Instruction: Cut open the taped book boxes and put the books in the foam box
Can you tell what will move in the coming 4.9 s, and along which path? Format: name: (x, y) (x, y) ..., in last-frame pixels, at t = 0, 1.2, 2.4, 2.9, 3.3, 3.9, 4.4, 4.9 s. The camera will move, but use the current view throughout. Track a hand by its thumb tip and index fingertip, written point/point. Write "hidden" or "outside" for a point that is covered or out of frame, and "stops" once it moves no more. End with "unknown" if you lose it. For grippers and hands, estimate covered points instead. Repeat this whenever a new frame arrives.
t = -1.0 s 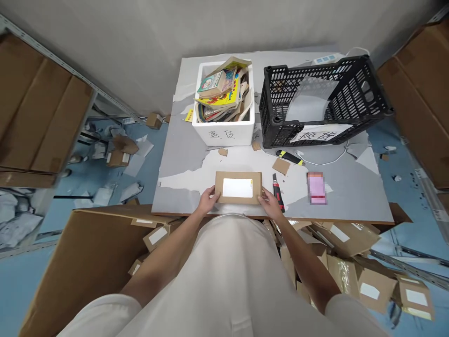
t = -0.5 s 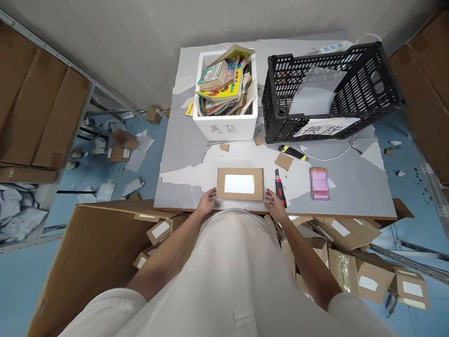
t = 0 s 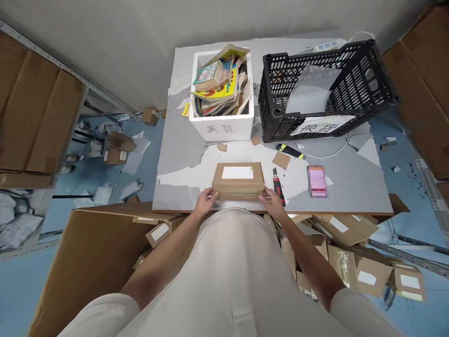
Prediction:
red and black utility knife: (279, 187) (279, 187) (279, 187) (279, 187) (279, 187) (277, 182) (244, 172) (224, 178)
left hand: (219, 194)/(218, 188) (219, 191)/(216, 184) (223, 196)/(222, 184) (220, 190)/(218, 183) (220, 182)/(219, 180) (226, 188)/(222, 177) (228, 193)/(232, 185) (226, 194)/(231, 187)
right hand: (260, 197)/(260, 185) (260, 194)/(262, 181) (255, 197)/(259, 179) (258, 186)/(256, 184) (260, 178)/(257, 179) (275, 195)/(282, 183) (253, 180)/(245, 166) (239, 180)/(223, 176)

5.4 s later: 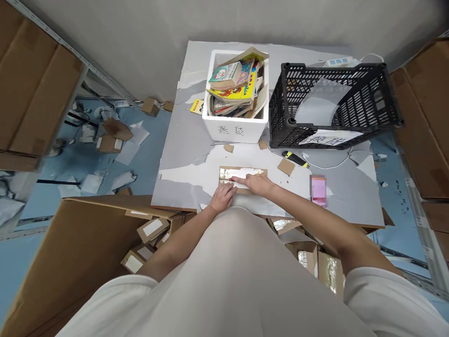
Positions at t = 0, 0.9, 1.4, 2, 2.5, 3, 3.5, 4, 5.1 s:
small taped cardboard box: (242, 180) (245, 182) (246, 183) (249, 183) (249, 182) (239, 169) (238, 175) (239, 175) (242, 177)
red and black utility knife: (237, 180) (279, 190) (287, 196) (280, 200) (279, 215) (278, 191) (264, 192) (273, 179) (275, 197)
left hand: (231, 196)/(238, 189) (231, 194)/(239, 189) (232, 194)/(240, 190) (243, 198)/(244, 168) (243, 193)/(244, 168) (237, 184)/(226, 169) (231, 181)/(227, 166) (223, 175)/(215, 174) (239, 191)/(234, 166)
right hand: (249, 183)/(234, 178) (301, 196)/(277, 187) (312, 208)/(286, 193) (281, 208)/(282, 195) (282, 222)/(279, 207) (277, 198)/(277, 190) (261, 197)/(262, 190) (270, 180)/(271, 175) (278, 209)/(273, 192)

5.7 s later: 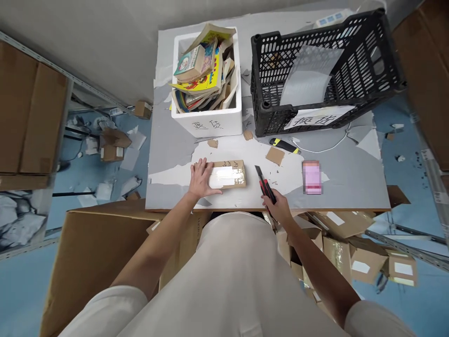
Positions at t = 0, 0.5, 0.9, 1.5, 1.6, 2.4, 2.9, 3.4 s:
small taped cardboard box: (223, 174) (221, 172) (222, 179) (223, 179) (222, 178) (216, 179) stops
red and black utility knife: (265, 186) (251, 177) (249, 173) (249, 190) (249, 189) (245, 159) (208, 176) (208, 178)
left hand: (222, 191)/(212, 163) (206, 187)/(203, 178) (201, 178)/(205, 178) (206, 197)/(206, 186) (206, 196)/(206, 186) (206, 194)/(209, 187) (204, 192)/(212, 189) (205, 192)/(212, 189)
right hand: (264, 196)/(264, 189) (243, 184)/(248, 180) (241, 176)/(247, 177) (240, 197)/(248, 190) (239, 197)/(247, 191) (241, 168)/(249, 167) (213, 181)/(207, 174) (213, 183)/(208, 174)

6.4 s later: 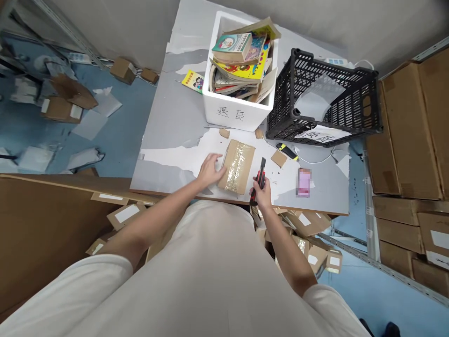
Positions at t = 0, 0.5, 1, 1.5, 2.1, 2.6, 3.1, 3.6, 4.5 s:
red and black utility knife: (259, 180) (262, 178) (264, 186) (262, 185) (265, 194) (274, 181) (267, 175) hidden hidden
left hand: (226, 167)/(223, 155) (218, 153)/(213, 149) (225, 175)/(223, 150) (227, 181)/(226, 152) (227, 180)/(224, 152) (226, 180)/(224, 156) (214, 184)/(222, 184) (217, 191)/(222, 184) (220, 180)/(217, 154)
right hand: (254, 181)/(258, 177) (258, 175)/(263, 173) (260, 190)/(268, 176) (258, 189)/(263, 175) (263, 200)/(261, 185) (272, 191)/(281, 179) (265, 175)/(273, 164) (257, 149)/(262, 143) (260, 179)/(254, 175)

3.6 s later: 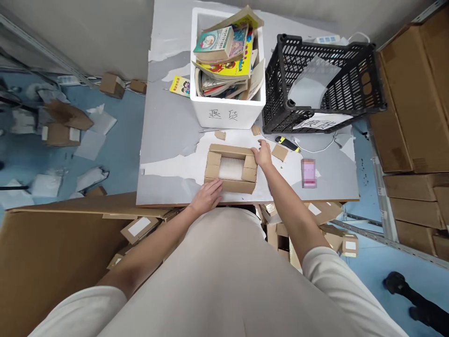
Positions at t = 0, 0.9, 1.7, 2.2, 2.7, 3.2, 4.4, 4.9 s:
small taped cardboard box: (231, 168) (234, 173) (229, 168) (231, 167) (215, 139) (239, 151) stops
cream paperback book with pink and blue cover art: hidden hidden hidden (222, 160) (249, 169) (240, 194) (262, 167) (239, 170)
white foam wrapping sheet: (231, 168) (231, 168) (223, 165) (223, 160) (250, 167) (242, 189) hidden (172, 176)
left hand: (221, 196)/(225, 188) (222, 185)/(216, 159) (221, 185)/(211, 155) (222, 183)/(209, 153) (218, 160)/(207, 137) (232, 191)/(233, 176) unknown
right hand: (256, 147)/(260, 141) (263, 178)/(257, 175) (238, 168)/(231, 159) (242, 160)/(236, 157) (282, 180)/(272, 182) (274, 192)/(263, 195) (286, 185)/(281, 176) (265, 182)/(265, 158)

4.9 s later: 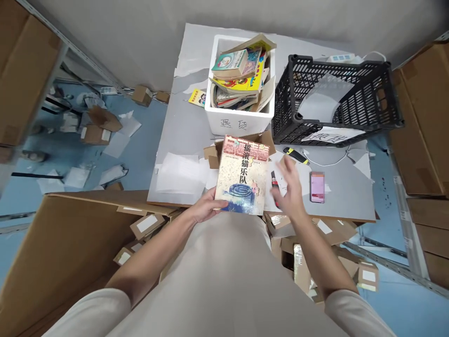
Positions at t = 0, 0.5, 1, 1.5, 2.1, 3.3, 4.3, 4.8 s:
cream paperback book with pink and blue cover art: (242, 176) (253, 180) (264, 183) (256, 175) (262, 187) (250, 147) (219, 64) (219, 64)
left hand: (231, 205)/(236, 190) (228, 199)/(233, 192) (237, 189)/(251, 186) (231, 195)/(235, 187) (242, 194)/(253, 194) (219, 173)/(225, 169) (185, 174)/(185, 170) (218, 174)/(216, 175)
right hand: (265, 189)/(268, 166) (285, 154)/(274, 154) (285, 149)/(278, 136) (284, 149)/(278, 148) (277, 155)/(272, 145) (279, 121)/(277, 116) (254, 82)/(263, 72) unknown

